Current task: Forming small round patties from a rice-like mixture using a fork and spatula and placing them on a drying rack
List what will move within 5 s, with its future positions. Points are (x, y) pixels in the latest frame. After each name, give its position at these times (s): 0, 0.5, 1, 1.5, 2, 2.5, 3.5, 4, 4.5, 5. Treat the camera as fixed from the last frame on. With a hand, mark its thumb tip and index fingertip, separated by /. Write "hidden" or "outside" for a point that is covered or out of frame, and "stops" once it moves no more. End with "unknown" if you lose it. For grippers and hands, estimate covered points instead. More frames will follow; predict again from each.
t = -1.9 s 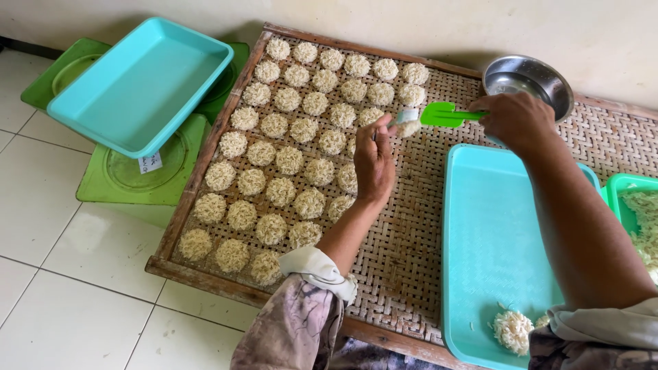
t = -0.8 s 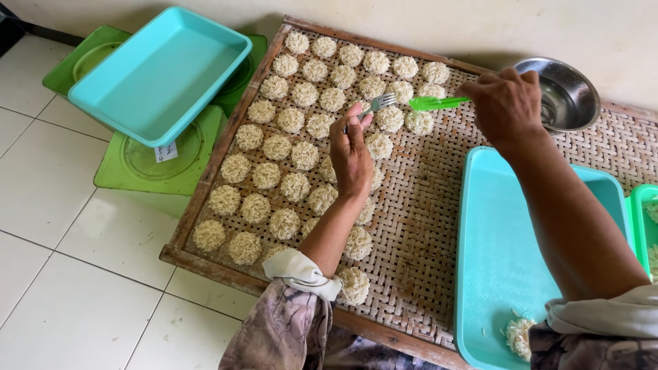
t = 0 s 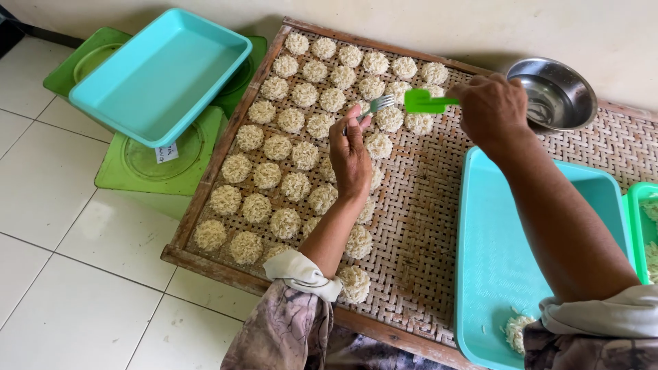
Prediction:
metal fork: (367, 111) (373, 115) (489, 220) (492, 242) (491, 247) (490, 244) (497, 230) (494, 226) (472, 202) (472, 198)
green plastic spatula: (443, 102) (461, 105) outside (631, 351) (634, 335) (653, 346) (637, 240) (625, 259) (586, 217) (577, 195)
round rice patty: (570, 333) (570, 333) (570, 333) (589, 326) (572, 235) (581, 232) (581, 232) (562, 219) (540, 203) (545, 209)
left hand: (352, 120)/(358, 105) (358, 128)/(365, 111) (455, 239)/(471, 222) (469, 258)/(478, 240) (471, 258)/(480, 242) (469, 251)/(479, 237) (472, 242)/(482, 225) (469, 237)/(479, 221) (442, 218)/(454, 197) (445, 215)/(456, 196)
right hand: (483, 103)/(458, 92) (500, 99)/(486, 93) outside outside outside outside outside (650, 283)/(641, 268) (621, 224)/(610, 213) (602, 198)/(596, 208)

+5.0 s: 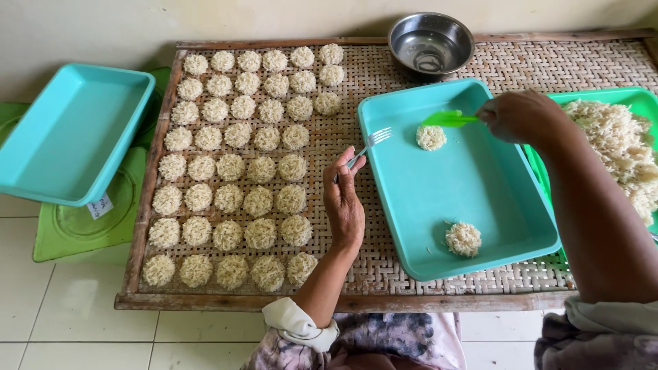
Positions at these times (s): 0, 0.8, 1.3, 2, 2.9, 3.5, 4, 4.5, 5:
metal fork: (363, 150) (370, 151) (365, 151) (369, 150) (366, 147) (252, 123) (261, 142) (287, 145) (275, 160)
green plastic spatula: (463, 119) (486, 147) (459, 128) (486, 143) (455, 145) (418, 130) (346, 125) (351, 109) (339, 108)
round rice patty: (431, 137) (431, 137) (431, 137) (431, 137) (416, 135) (382, 116) (313, 131) (314, 136) (321, 137)
left hand: (343, 172)/(352, 152) (353, 168)/(360, 150) (349, 168)/(356, 150) (355, 165)/(361, 149) (351, 163)/(359, 146) (230, 148)/(240, 126) (243, 163)/(253, 143) (276, 150)/(284, 139) (264, 160)/(272, 149)
right hand: (480, 115)/(481, 125) (503, 141)/(492, 145) (473, 119)/(471, 122) (512, 141)/(505, 138) (486, 152)/(468, 142) (440, 137)/(428, 127) (367, 119)/(355, 117) (373, 100)/(361, 96) (364, 102)/(347, 95)

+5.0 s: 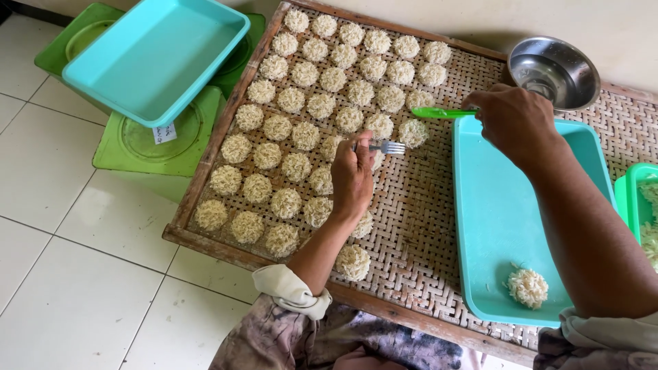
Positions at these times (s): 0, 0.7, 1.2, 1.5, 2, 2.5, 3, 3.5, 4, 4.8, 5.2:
metal fork: (374, 147) (378, 143) (374, 146) (389, 153) (481, 216) (485, 219) (471, 214) (472, 217) (476, 222) (477, 229) (476, 229)
green plastic spatula: (452, 113) (438, 114) (439, 125) (454, 136) (617, 291) (553, 250) (561, 251) (550, 279) (559, 287) (570, 290) (610, 276)
left hand: (365, 143)/(373, 134) (365, 133)/(371, 130) (362, 136)/(366, 129) (373, 146)/(379, 138) (443, 222)/(456, 203) (447, 223)/(458, 208) (432, 220)/(446, 204) (432, 223)/(447, 206) (437, 230)/(448, 210) (448, 237)/(454, 213) (449, 231)/(463, 219)
right hand: (485, 115)/(468, 102) (479, 111)/(456, 109) (475, 125)/(456, 122) (490, 132)/(477, 132) outside/(643, 290) (598, 249)/(574, 238) (612, 255)/(579, 239) (591, 281)/(563, 263) (599, 285)/(565, 268) (614, 286)/(600, 280) (646, 275)/(624, 265)

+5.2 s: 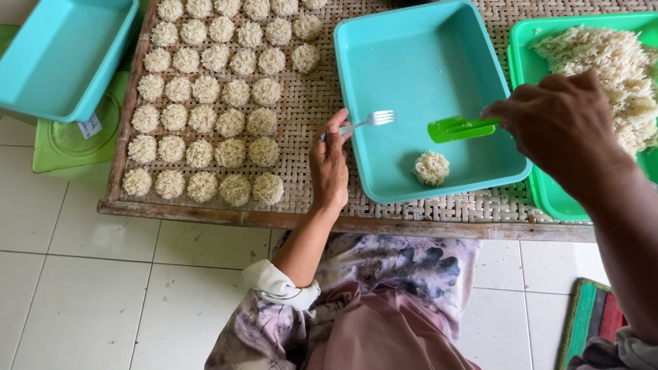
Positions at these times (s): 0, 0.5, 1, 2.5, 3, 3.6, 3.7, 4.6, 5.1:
metal fork: (359, 124) (365, 129) (377, 137) (356, 157) (354, 161) (355, 165) (355, 164) (343, 164) (347, 165)
green plastic spatula: (478, 127) (448, 157) (476, 151) (499, 172) (469, 189) (452, 201) (457, 206) (425, 161) (487, 167)
round rice patty: (432, 168) (432, 168) (432, 168) (432, 168) (432, 168) (410, 191) (410, 192) (407, 186) (407, 186)
left hand: (332, 133)/(348, 119) (343, 128)/(358, 117) (347, 128)/(364, 123) (333, 149)/(349, 145) (330, 154)/(345, 148) (327, 155)/(345, 154) (327, 155)/(345, 155) (322, 159)/(338, 152) (324, 167)/(338, 156)
right hand: (503, 115)/(486, 112) (494, 151)/(463, 143) (506, 145)/(490, 139) (522, 167)/(514, 171) (499, 188)/(480, 183) (493, 210)/(466, 194) (498, 212)/(470, 197) (461, 167)/(412, 165) (501, 155)/(493, 156)

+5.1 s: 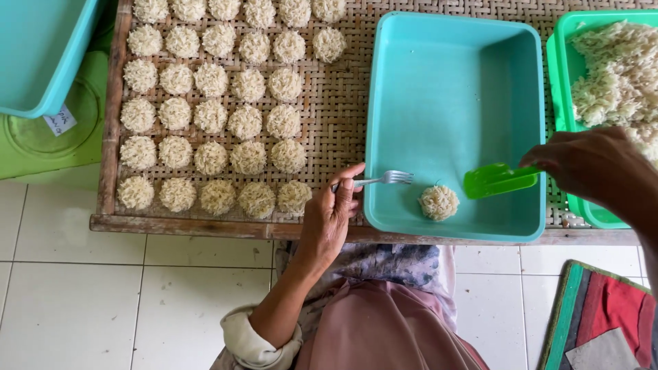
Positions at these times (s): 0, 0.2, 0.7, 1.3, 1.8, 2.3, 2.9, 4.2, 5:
metal fork: (374, 181) (377, 182) (342, 161) (239, 77) (287, 77) (227, 68) (221, 85) (457, 89) (394, 46)
green plastic spatula: (519, 176) (490, 186) (460, 174) (355, 56) (360, 41) (357, 26) (323, 39) (489, 90) (412, 15)
round rice patty: (439, 202) (440, 203) (419, 185) (318, 78) (316, 76) (321, 79) stops
left hand: (348, 184)/(361, 167) (348, 186)/(361, 172) (306, 169)/(329, 152) (211, 107)/(228, 78) (271, 91)/(280, 71) (197, 94)/(215, 66) (188, 108)/(210, 83) (427, 157)/(434, 122) (403, 76)/(411, 79)
right hand: (539, 164)/(527, 163) (509, 175)/(495, 175) (476, 165)/(460, 163) (358, 35)/(355, 40) (366, 18)/(356, 20) outside/(356, 2) (354, 24)/(315, 28) (495, 108)/(488, 91) outside

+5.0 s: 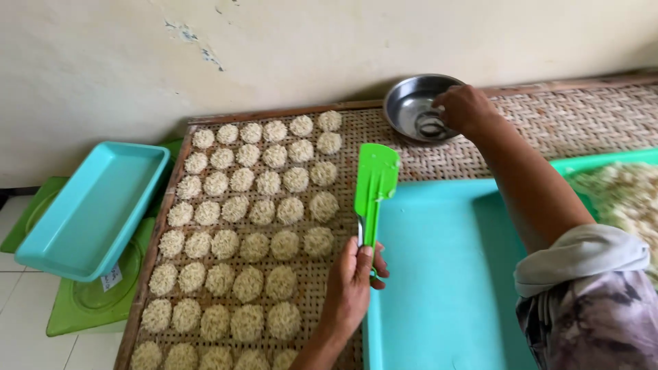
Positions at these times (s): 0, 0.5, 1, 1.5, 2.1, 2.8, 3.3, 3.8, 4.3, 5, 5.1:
metal fork: (361, 224) (360, 220) (364, 218) (364, 211) (364, 220) (375, 254) (368, 264) (333, 280) (335, 286) (341, 289) (341, 291)
green plastic spatula: (372, 200) (373, 197) (378, 192) (376, 187) (377, 195) (390, 227) (386, 237) (349, 253) (353, 260) (355, 263) (356, 266)
metal ring mold: (430, 125) (434, 123) (445, 102) (439, 92) (449, 105) (478, 296) outside outside (397, 363) (389, 364) (389, 364)
metal ring mold: (434, 127) (438, 125) (448, 104) (442, 94) (452, 106) (492, 295) outside outside (410, 367) (433, 360) (431, 361)
left hand: (370, 250)/(382, 248) (368, 241)/(380, 242) (368, 241)/(380, 241) (370, 240)/(382, 241) (372, 245)/(383, 244) (377, 282)/(393, 289) (374, 298)/(386, 297) (342, 317)/(353, 312) (338, 318)/(355, 319) (344, 314)/(354, 316) (345, 315)/(355, 318)
right hand: (445, 116)/(435, 105) (442, 111)/(443, 106) (450, 91)/(443, 87) (446, 94)/(449, 90) (463, 93)/(460, 91) unknown

